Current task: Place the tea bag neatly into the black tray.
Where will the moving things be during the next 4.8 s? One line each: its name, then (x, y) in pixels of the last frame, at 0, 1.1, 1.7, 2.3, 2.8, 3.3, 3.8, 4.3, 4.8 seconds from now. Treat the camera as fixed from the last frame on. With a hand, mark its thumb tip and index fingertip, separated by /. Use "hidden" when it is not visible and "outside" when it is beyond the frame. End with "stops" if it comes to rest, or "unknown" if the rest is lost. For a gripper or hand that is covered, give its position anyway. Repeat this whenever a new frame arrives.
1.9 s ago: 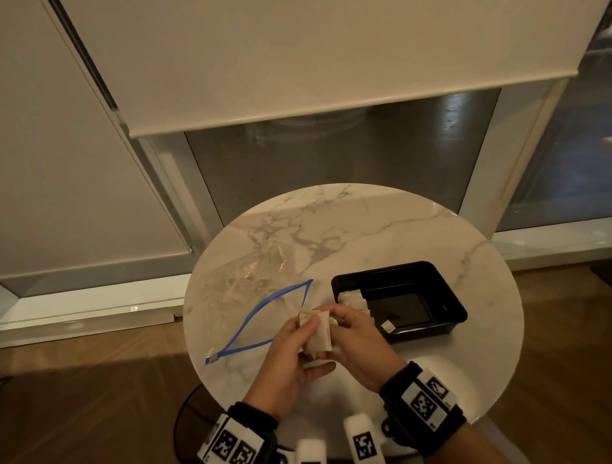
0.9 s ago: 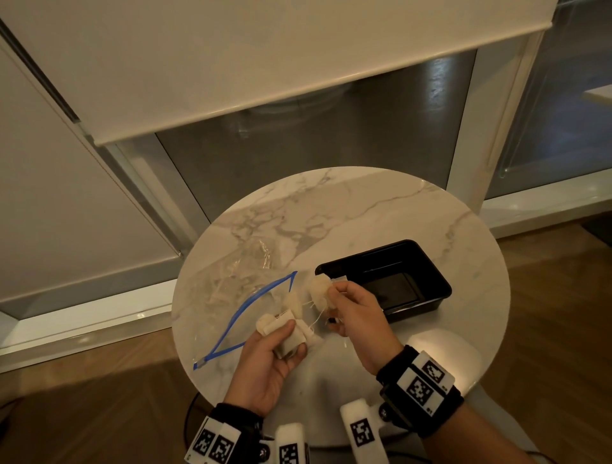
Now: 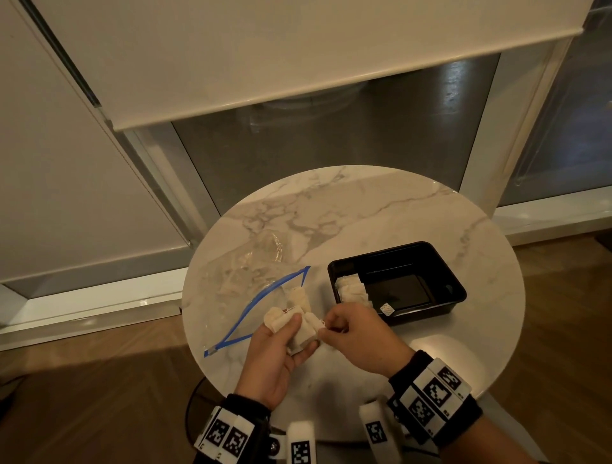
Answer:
small bunch of white tea bags: (292, 325) (322, 326) (321, 327) (323, 327) hidden hidden hidden hidden hidden
white tea bag: (323, 330) (363, 309) (355, 317) stops
white tea bag: hidden hidden hidden (310, 312) (318, 303) (320, 299) (321, 299) (321, 299) (330, 303)
left hand: (298, 317)/(302, 308) (312, 319)/(312, 311) (316, 325)/(312, 317) (311, 307)/(307, 308) (315, 301)/(319, 301) (319, 298)/(324, 299) (321, 299)/(325, 298) (318, 297)/(323, 297) (326, 299)/(327, 299)
right hand: (317, 330)/(324, 334) (369, 294)/(367, 292) (361, 313)/(364, 307) (355, 323)/(369, 299) (358, 324)/(362, 301) (360, 317)/(359, 314) (354, 324)/(351, 309) (355, 306)/(355, 293) (341, 284)/(332, 283)

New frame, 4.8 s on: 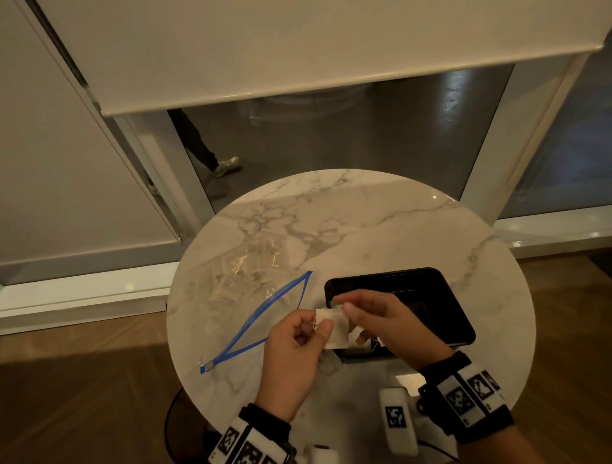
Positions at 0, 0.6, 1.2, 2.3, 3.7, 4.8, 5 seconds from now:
white tea bag: (332, 327) (381, 304) (372, 298) (372, 304) stops
left hand: (327, 323)/(328, 322) (343, 336)/(340, 321) (343, 337)/(339, 320) (343, 336)/(338, 318) (227, 337)/(214, 292) (223, 359)/(243, 294) (225, 340)/(235, 278)
right hand: (345, 306)/(334, 304) (390, 299)/(393, 293) (381, 283)/(385, 285) (380, 297)/(386, 298) (273, 352)/(272, 345) (258, 321)/(258, 301) (251, 310)/(257, 303)

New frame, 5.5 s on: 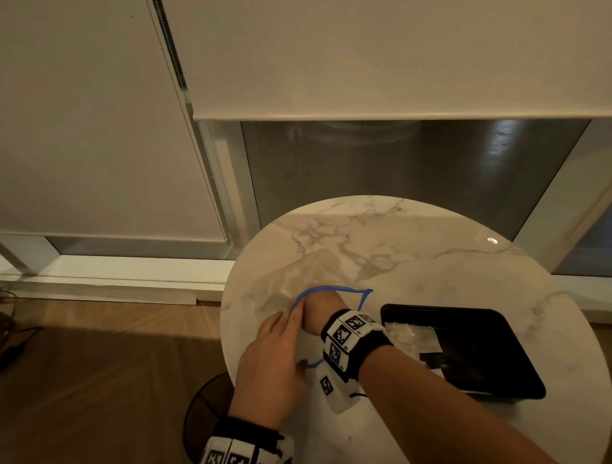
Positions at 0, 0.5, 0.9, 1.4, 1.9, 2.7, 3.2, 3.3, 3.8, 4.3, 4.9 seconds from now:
clear zip bag with blue seal: (304, 292) (302, 295) (302, 310) stops
large bunch of white tea bags: hidden (335, 344) (354, 349) (367, 376) (358, 374) (352, 375) (351, 373) (351, 374) (351, 375) (351, 376) (370, 370)
white tea bag: hidden hidden hidden hidden (409, 376) (457, 345) (432, 345) (431, 344) (430, 347) (431, 345) (443, 344)
left hand: (309, 352)/(302, 289) (296, 358)/(310, 309) (324, 323)/(339, 320) (370, 369)/(372, 360) (359, 365)/(359, 354) (352, 372)/(356, 359) (350, 368)/(352, 355) (349, 368)/(352, 356) (349, 369)/(353, 356) (350, 371)/(351, 358) (373, 362)/(371, 346)
right hand: (302, 311)/(306, 322) (335, 333)/(349, 339) (359, 353)/(353, 355) (366, 383)/(358, 376) (402, 382)/(386, 337) (464, 346)/(459, 342) (438, 351)/(441, 349) (436, 353)/(441, 350) (430, 363)/(442, 343) (437, 346)/(446, 335) (405, 368)/(406, 375)

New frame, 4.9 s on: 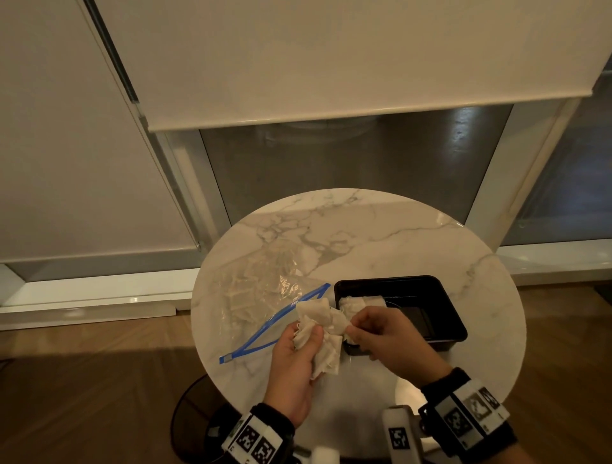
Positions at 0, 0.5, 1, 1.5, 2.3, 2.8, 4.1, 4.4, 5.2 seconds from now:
large bunch of white tea bags: (318, 335) (317, 336) (301, 339) (304, 341) (304, 343) (304, 343) (335, 350) (325, 343) (310, 345)
white tea bag: (338, 322) (342, 320) (385, 299) (383, 314) (381, 317) (380, 315) hidden hidden hidden
white tea bag: hidden hidden hidden hidden hidden hidden (351, 315) (382, 305) (383, 320)
left hand: (320, 327)/(320, 315) (317, 327)/(320, 318) (300, 332)/(304, 323) (306, 335)/(310, 329) (305, 336)/(307, 329) (304, 337)/(307, 330) (342, 335)/(344, 325) (327, 327)/(327, 317) (312, 328)/(310, 318)
right hand: (345, 328)/(347, 333) (345, 323)/(343, 328) (397, 300)/(393, 300) (387, 305)/(385, 307) (390, 318)/(392, 302) (380, 322)/(388, 302) (359, 324)/(357, 327) (389, 312)/(387, 313) (389, 319)/(391, 316)

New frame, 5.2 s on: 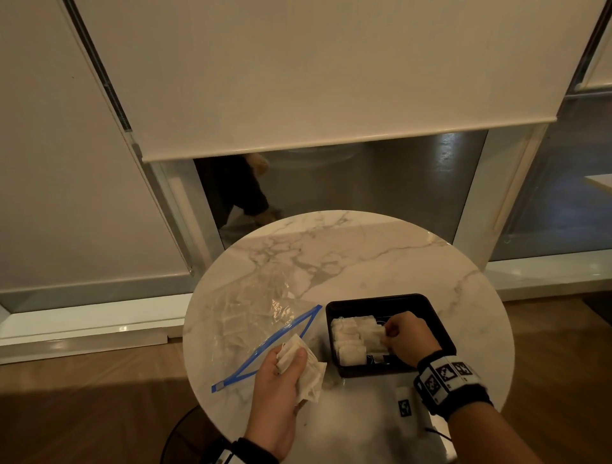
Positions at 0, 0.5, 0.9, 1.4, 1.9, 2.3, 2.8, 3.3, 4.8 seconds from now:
right hand: (381, 339)/(382, 335) (384, 338)/(382, 332) (379, 339)/(379, 326) (372, 343)/(378, 326) (374, 342)/(378, 323) (385, 336)/(380, 316) (377, 339)/(374, 322) (358, 323)/(359, 320) (335, 345)/(333, 353)

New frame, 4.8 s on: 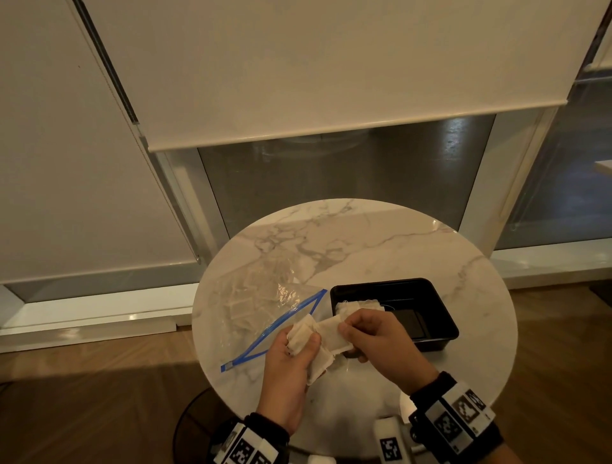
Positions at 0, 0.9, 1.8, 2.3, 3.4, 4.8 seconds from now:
white tea bag: (334, 333) (391, 315) (380, 329) (379, 330) hidden hidden
right hand: (340, 325)/(338, 333) (401, 309)/(397, 307) (396, 324)/(394, 325) (383, 333)/(390, 324) (359, 312)/(360, 319) (342, 328)/(343, 333)

